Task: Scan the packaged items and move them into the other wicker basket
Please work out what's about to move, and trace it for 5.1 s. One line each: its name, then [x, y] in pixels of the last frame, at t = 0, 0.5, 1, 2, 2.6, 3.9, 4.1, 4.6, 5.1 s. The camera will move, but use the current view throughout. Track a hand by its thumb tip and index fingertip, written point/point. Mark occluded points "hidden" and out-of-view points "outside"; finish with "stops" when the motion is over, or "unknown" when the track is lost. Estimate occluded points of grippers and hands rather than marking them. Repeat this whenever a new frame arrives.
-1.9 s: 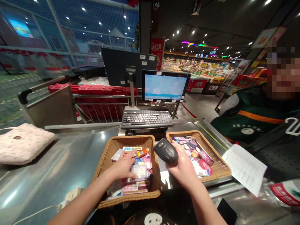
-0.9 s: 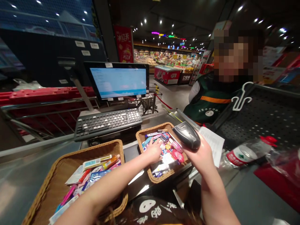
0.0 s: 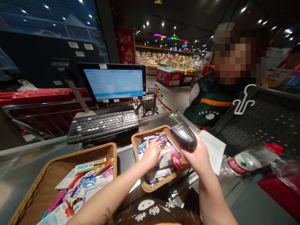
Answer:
black handheld barcode scanner: [184, 136] [174, 134] [143, 135] [112, 151] [107, 160] [146, 155] [166, 147] [179, 142] [180, 140]
flat white packet with red edge: hidden [147, 132] [122, 128] [94, 139] [90, 161] [99, 170] stops
left hand: [162, 154]/[161, 155] [139, 132]/[138, 135] [110, 128]/[112, 131] [79, 140]/[82, 144] [79, 161]/[81, 165] [110, 161]/[109, 152] [136, 159]/[135, 146] [160, 169]/[164, 158] [161, 157]/[164, 154]
right hand: [180, 144]/[182, 132] [171, 142]/[175, 127] [144, 146]/[140, 130] [117, 162]/[109, 150] [111, 173]/[103, 161] [147, 166]/[147, 147] [163, 157]/[167, 140] [176, 151]/[179, 136] [178, 148]/[180, 135]

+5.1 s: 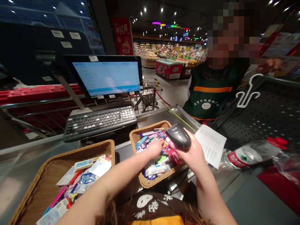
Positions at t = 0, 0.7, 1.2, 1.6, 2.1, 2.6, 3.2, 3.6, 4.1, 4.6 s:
black handheld barcode scanner: [179, 136] [175, 135] [144, 134] [105, 146] [82, 163] [78, 167] [74, 172] [64, 183] [92, 173] [170, 144]
small blue and red packet: hidden [154, 144] [125, 132] [98, 135] [79, 139] [73, 146] [66, 173] [63, 186] stops
left hand: [160, 153]/[163, 150] [148, 146]/[149, 144] [111, 137]/[112, 135] [78, 142]/[80, 140] [50, 150]/[53, 147] [42, 159]/[45, 156] [42, 188]/[44, 187] [47, 200]/[45, 198] [63, 184]/[63, 178] [139, 151]/[139, 141]
right hand: [176, 145]/[179, 131] [173, 144]/[175, 130] [143, 145]/[143, 127] [110, 158]/[102, 143] [88, 174]/[78, 161] [84, 179]/[73, 167] [81, 183]/[69, 170] [73, 193]/[60, 184] [97, 186]/[89, 165] [165, 154]/[167, 143]

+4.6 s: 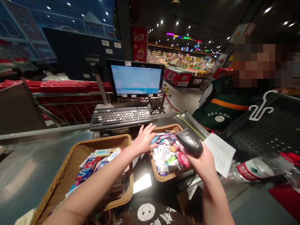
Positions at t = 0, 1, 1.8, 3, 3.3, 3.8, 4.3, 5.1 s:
black handheld barcode scanner: [189, 142] [202, 136] [179, 132] [140, 138] [135, 142] [128, 146] [124, 151] [183, 143]
small blue and red packet: hidden [176, 136] [150, 123] [121, 115] [114, 124] [108, 153] [103, 168] [100, 171]
left hand: [157, 146]/[156, 137] [173, 140]/[173, 137] [143, 124]/[145, 121] [113, 119]/[116, 114] [105, 129]/[108, 124] [100, 159]/[102, 154] [99, 173]/[98, 172] [143, 157]/[146, 151]
right hand: [185, 150]/[187, 141] [200, 142]/[200, 133] [178, 140]/[178, 127] [144, 149]/[138, 135] [138, 153]/[134, 139] [130, 158]/[125, 144] [127, 161]/[123, 148] [179, 151]/[184, 138]

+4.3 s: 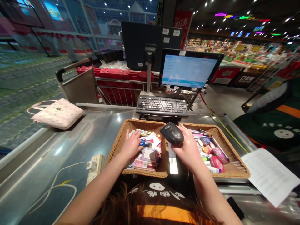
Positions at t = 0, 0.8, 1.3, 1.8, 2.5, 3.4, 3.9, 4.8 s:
black handheld barcode scanner: [172, 134] [237, 144] [247, 148] [247, 144] [233, 135] [183, 133] [179, 136] [170, 140]
slim white pack with blue tip: hidden hidden hidden [196, 135] [194, 118] [168, 114] [160, 119] [146, 134]
left hand: [143, 146]/[142, 144] [182, 145]/[185, 141] [188, 145]/[189, 145] [189, 141]/[190, 143] [186, 114]/[185, 118] [158, 109]/[159, 114] [150, 114]/[151, 118] [139, 131]/[140, 135]
right hand: [173, 143]/[171, 131] [231, 151]/[239, 140] [243, 155]/[249, 143] [242, 151]/[249, 138] [229, 143]/[235, 129] [186, 144]/[181, 130] [181, 146]/[177, 134] [173, 150]/[167, 139]

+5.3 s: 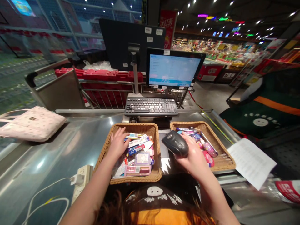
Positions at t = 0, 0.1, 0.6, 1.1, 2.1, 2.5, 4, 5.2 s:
black handheld barcode scanner: [175, 143] [183, 143] [219, 143] [233, 144] [215, 131] [187, 132] [160, 147] [192, 142]
slim white pack with blue tip: hidden hidden hidden hidden [178, 119] [160, 119] [131, 132] hidden
left hand: [128, 138]/[130, 135] [132, 137]/[133, 134] [184, 145]/[185, 143] [195, 161]/[195, 159] [174, 124]/[169, 131] [155, 124]/[154, 130] [126, 135]/[128, 138] [143, 144]/[144, 140]
right hand: [179, 153]/[173, 141] [185, 152]/[182, 140] [216, 151]/[220, 137] [229, 150]/[234, 138] [213, 141]/[214, 126] [190, 142]/[186, 128] [162, 158]/[155, 146] [193, 151]/[189, 137]

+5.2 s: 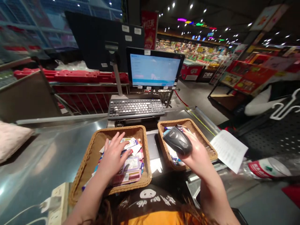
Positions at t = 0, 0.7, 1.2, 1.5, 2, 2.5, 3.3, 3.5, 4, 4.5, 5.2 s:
black handheld barcode scanner: [177, 141] [209, 136] [207, 132] [208, 134] [211, 133] [194, 127] [155, 138] [151, 143] [146, 147] [140, 154] [188, 139]
long clear pen pack with blue tip: hidden hidden hidden hidden [182, 126] [172, 116] [143, 116] [138, 120] [126, 143] hidden hidden
left hand: [130, 149]/[130, 144] [178, 136]/[183, 137] [177, 139]/[183, 138] unknown
right hand: [179, 149]/[175, 136] [209, 145]/[208, 130] [206, 140]/[206, 128] [208, 142]/[207, 128] [208, 139]/[210, 127] [193, 135]/[193, 121] [159, 148]/[153, 136] [156, 152]/[149, 139] [149, 157]/[142, 146] [146, 164]/[138, 151] [188, 148]/[187, 134]

